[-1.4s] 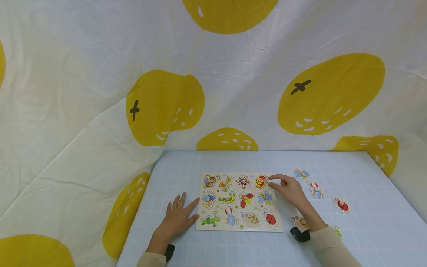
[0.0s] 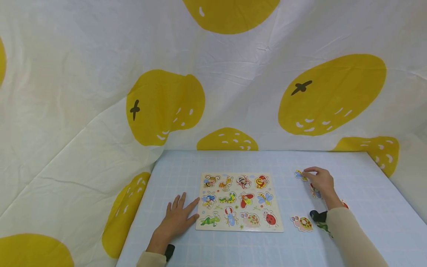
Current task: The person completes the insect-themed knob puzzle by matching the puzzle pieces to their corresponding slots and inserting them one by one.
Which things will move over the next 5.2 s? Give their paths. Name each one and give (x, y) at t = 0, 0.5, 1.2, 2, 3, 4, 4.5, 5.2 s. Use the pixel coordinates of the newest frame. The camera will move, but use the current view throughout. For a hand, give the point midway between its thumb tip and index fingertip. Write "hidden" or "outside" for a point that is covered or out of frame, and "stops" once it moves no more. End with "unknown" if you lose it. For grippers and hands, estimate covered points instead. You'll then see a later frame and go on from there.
blue-winged dragonfly puzzle piece: (302, 175) (301, 175) (301, 175) (294, 175) (274, 183) (264, 198) stops
right hand: (306, 173) (307, 177) (307, 178) (300, 178) (279, 186) (268, 201) stops

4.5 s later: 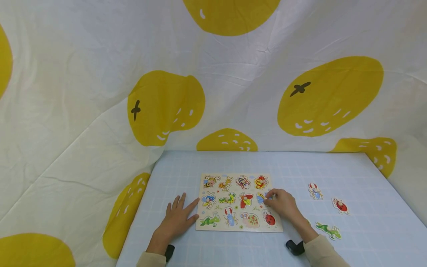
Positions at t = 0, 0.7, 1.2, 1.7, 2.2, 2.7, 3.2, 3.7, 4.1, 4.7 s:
green grasshopper puzzle piece: (328, 230) (328, 230) (328, 230) (328, 230) (328, 230) (328, 230) (327, 228) (328, 228) (326, 228) (314, 220)
right hand: (266, 202) (268, 200) (277, 196) (294, 198) (317, 211) (325, 221) (328, 230) (329, 230) (328, 230) (316, 223)

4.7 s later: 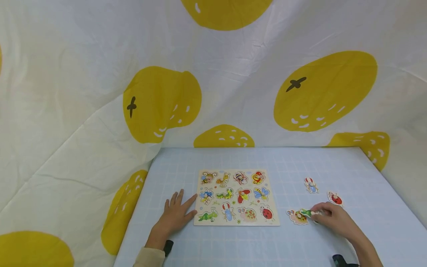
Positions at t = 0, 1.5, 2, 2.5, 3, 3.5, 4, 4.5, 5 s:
green grasshopper puzzle piece: (310, 214) (242, 203) (220, 208) (208, 214) stops
right hand: (312, 217) (242, 207) (220, 210) (208, 214) (205, 217) stops

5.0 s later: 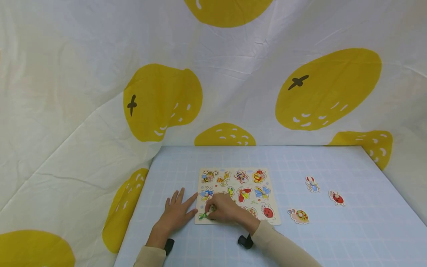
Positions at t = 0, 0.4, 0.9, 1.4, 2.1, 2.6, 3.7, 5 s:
blue stag beetle puzzle piece with red pincers: (312, 185) (312, 185) (312, 185) (312, 185) (312, 185) (312, 185) (311, 184) (293, 183)
right hand: (205, 218) (206, 215) (221, 206) (246, 196) (297, 181) (316, 179) (316, 185) (295, 184)

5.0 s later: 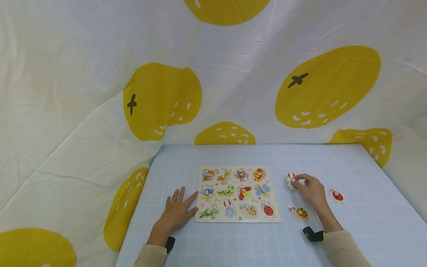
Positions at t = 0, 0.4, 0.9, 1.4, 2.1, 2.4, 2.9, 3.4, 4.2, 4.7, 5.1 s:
blue stag beetle puzzle piece with red pincers: (292, 181) (275, 184) (253, 191) (239, 196) (228, 205) (228, 208) stops
right hand: (295, 182) (277, 185) (254, 194) (239, 200) (227, 207) (227, 210) (227, 211) (227, 211) (226, 212) (238, 196) (261, 186)

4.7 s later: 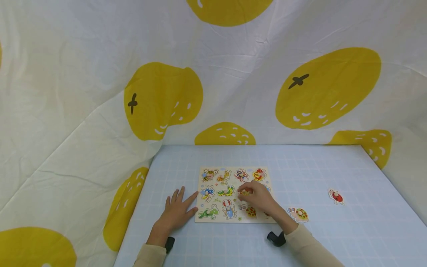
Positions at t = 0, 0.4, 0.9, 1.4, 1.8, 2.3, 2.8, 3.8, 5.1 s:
pink and yellow snail puzzle piece: (299, 214) (299, 214) (299, 214) (299, 214) (299, 214) (299, 214) (297, 214) (271, 210) (250, 211)
right hand: (238, 197) (261, 187) (285, 192) (299, 209) (300, 214) (300, 215) (299, 215) (273, 211) (248, 214)

